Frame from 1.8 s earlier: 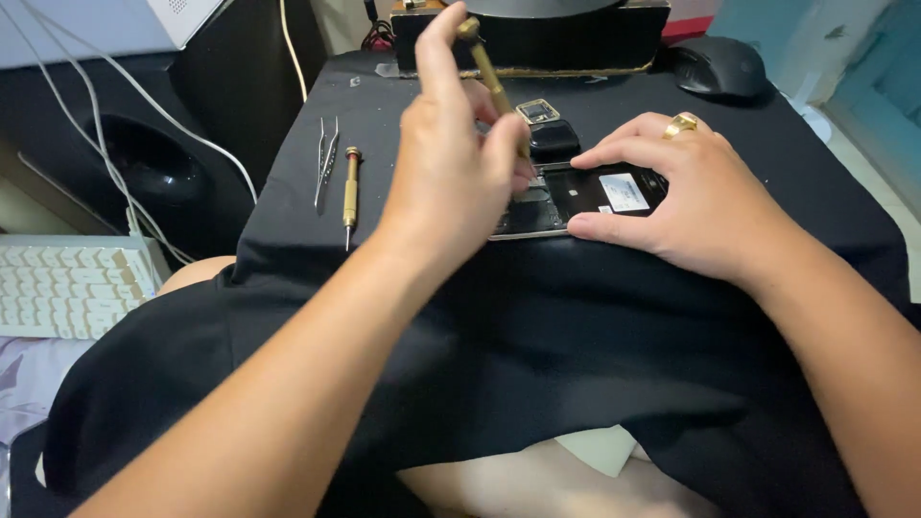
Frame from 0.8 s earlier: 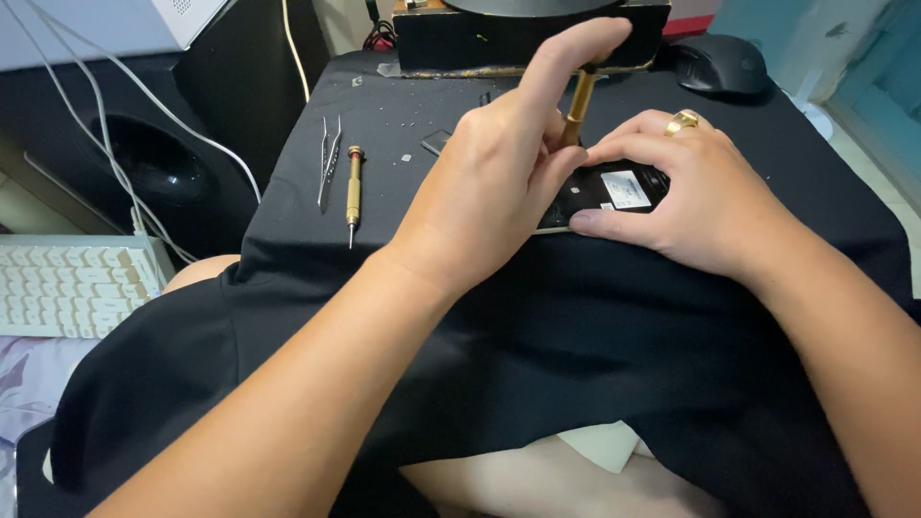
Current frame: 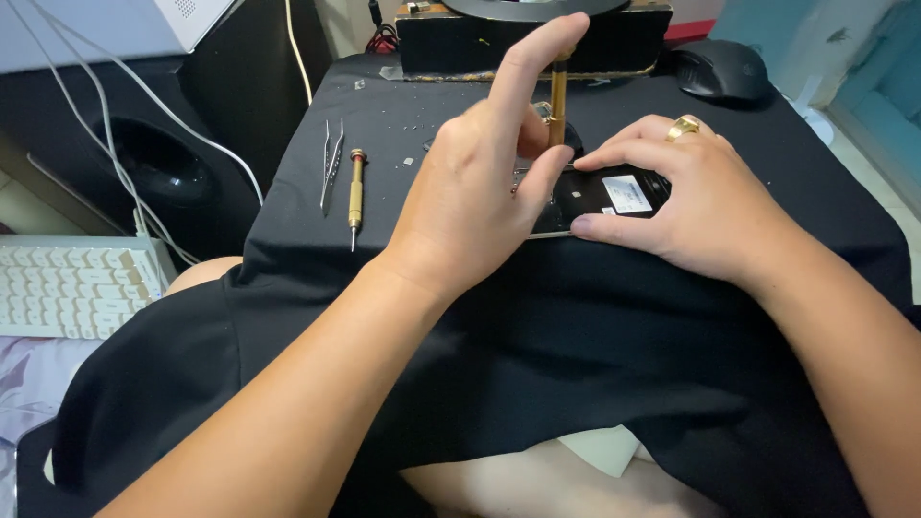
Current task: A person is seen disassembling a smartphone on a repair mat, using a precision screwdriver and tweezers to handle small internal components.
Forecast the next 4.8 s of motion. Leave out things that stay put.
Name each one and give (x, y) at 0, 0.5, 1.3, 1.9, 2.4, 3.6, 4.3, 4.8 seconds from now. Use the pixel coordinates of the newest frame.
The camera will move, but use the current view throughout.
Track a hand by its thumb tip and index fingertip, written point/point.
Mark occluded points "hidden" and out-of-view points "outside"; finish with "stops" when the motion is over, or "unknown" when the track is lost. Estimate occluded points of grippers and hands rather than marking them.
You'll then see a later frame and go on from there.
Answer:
gold precision screwdriver: (557, 115) (507, 79) (354, 43) (434, 122) (482, 115) (526, 109) (515, 110) (470, 79)
left hand: (554, 157)/(569, 27) (522, 121)/(500, 7) (385, 62)/(366, 48) (456, 136)/(389, 39) (496, 132)/(465, 27) (531, 146)/(552, 27) (518, 144)/(522, 18) (487, 107)/(449, 2)

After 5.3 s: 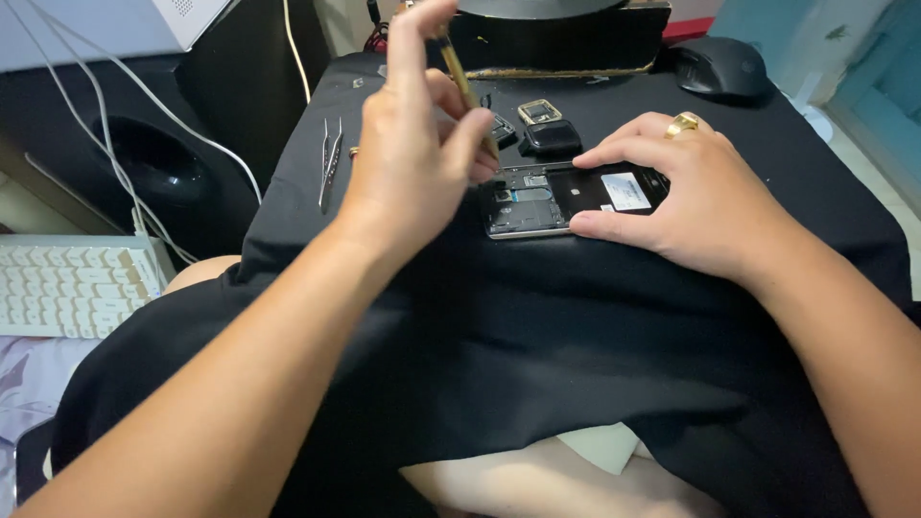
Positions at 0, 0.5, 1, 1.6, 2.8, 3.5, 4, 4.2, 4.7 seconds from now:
gold precision screwdriver: (471, 101) (484, 109) (361, 38) (346, 50) (454, 139) (497, 145) (488, 140) (479, 142) (467, 137)
left hand: (480, 118)/(455, 16) (497, 126)/(471, 18) (373, 62)/(362, 29) (358, 52)/(342, 28) (466, 157)/(435, 55) (485, 170)/(506, 58) (494, 169)/(487, 49) (499, 175)/(469, 52) (491, 171)/(440, 32)

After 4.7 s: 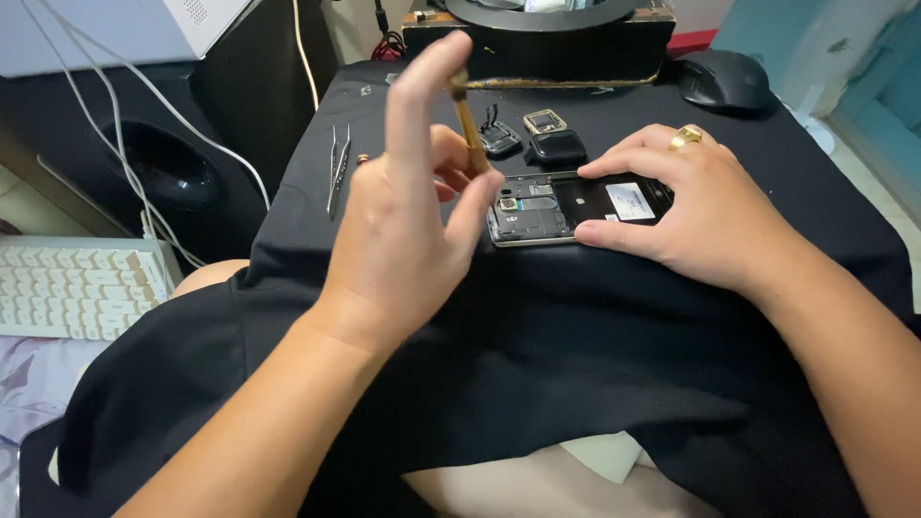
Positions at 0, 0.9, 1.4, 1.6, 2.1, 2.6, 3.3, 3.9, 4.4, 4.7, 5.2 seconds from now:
gold precision screwdriver: (475, 147) (354, 62) (456, 62) (537, 135) (548, 145) (582, 150) (573, 149) (406, 60) (521, 158) (527, 158) (394, 63)
left hand: (498, 180)/(451, 45) (380, 67)/(357, 55) (483, 85)/(459, 47) (552, 153)/(521, 42) (559, 168)/(544, 55) (594, 171)/(609, 64) (581, 176)/(586, 57) (435, 67)/(381, 38) (540, 176)/(501, 69) (543, 177)/(510, 69) (410, 81)/(383, 17)

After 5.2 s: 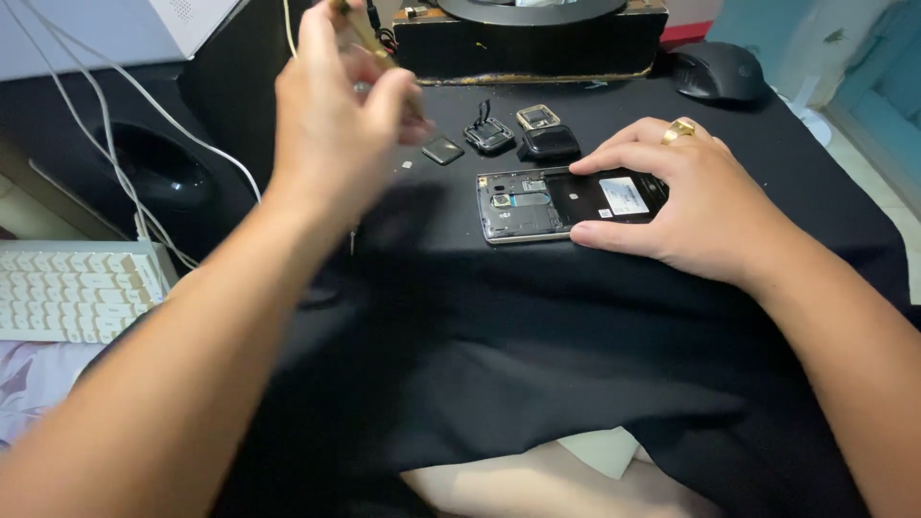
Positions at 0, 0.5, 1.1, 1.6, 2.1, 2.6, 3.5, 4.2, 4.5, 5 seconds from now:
gold precision screwdriver: (383, 60) (344, 60) (312, 44) (326, 49) (327, 60) (305, 46) (411, 134) (419, 137) stops
black opened smartphone: (573, 203) (572, 204) (571, 204) (571, 203) (573, 204) (573, 205) (577, 203) (639, 219) (670, 221) (619, 215)
left hand: (399, 78)/(370, 14) (362, 72)/(342, 45) (325, 49)/(305, 25) (331, 51)/(309, 23) (337, 62)/(312, 25) (309, 44)/(303, 25) (425, 132)/(405, 124) (427, 135)/(415, 123) stops
right hand: (579, 237)/(571, 179) (579, 237)/(571, 179) (579, 236)/(571, 179) (578, 236)/(571, 178) (578, 238)/(571, 180) (580, 238)/(572, 180) (589, 239)/(582, 175) (646, 265)/(645, 193) (611, 218)/(725, 188) (620, 186)/(649, 135)

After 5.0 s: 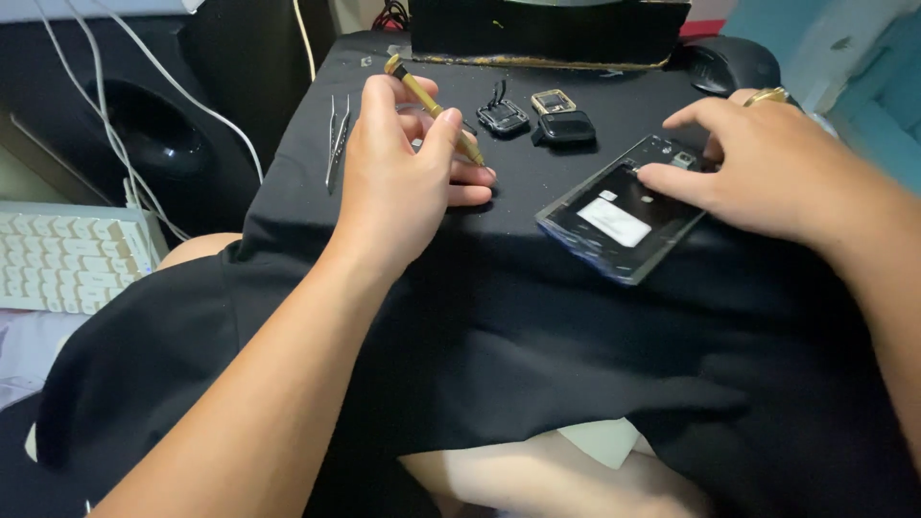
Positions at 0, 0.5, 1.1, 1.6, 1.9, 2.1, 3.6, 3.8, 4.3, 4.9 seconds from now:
gold precision screwdriver: (439, 117) (492, 88) (499, 91) (548, 84) (548, 90) (553, 89) (498, 83) (502, 90) (501, 87) (403, 36)
black opened smartphone: (633, 207) (600, 197) (602, 198) (605, 200) (604, 198) (605, 199) (600, 199) stops
left hand: (453, 116)/(437, 93) (508, 104)/outside (516, 104)/(484, 3) (551, 113)/outside (541, 118)/(576, 10) (541, 116)/outside (509, 104)/outside (510, 109)/outside (509, 103)/outside (413, 38)/(399, 12)
right hand: (638, 177)/(668, 127) (627, 170)/(656, 156) (628, 168)/(658, 158) (602, 244)/(598, 173) stops

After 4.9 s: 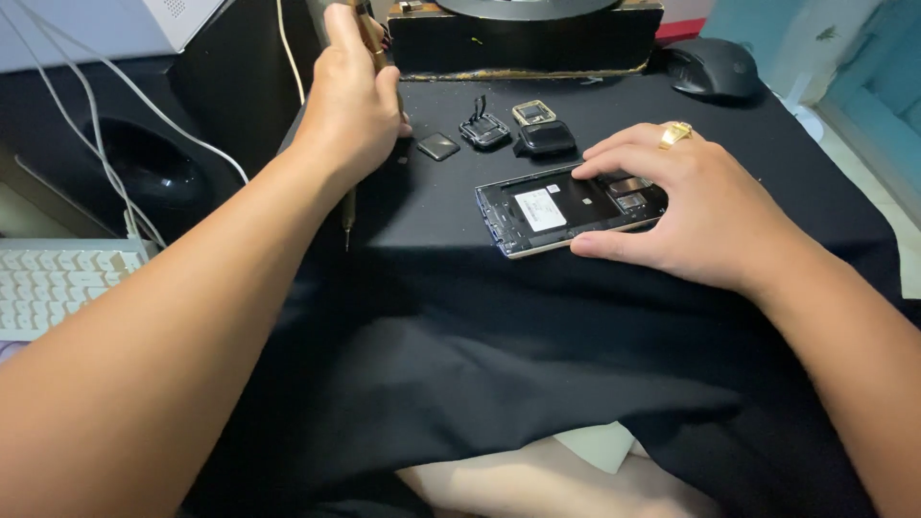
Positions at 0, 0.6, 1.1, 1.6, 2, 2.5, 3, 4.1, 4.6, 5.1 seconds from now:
gold precision screwdriver: (380, 60) (362, 38) (437, 109) (483, 110) (483, 108) (468, 110) (381, 56) (438, 117) (452, 127) (480, 128)
left hand: (389, 62)/(374, 38) (371, 38)/(357, 33) (450, 121)/(410, 28) (481, 133)/(495, 25) (495, 128)/(492, 28) (479, 136)/(464, 22) (391, 71)/(383, 33) (449, 129)/(407, 23) (464, 142)/(432, 42) (497, 159)/(483, 36)

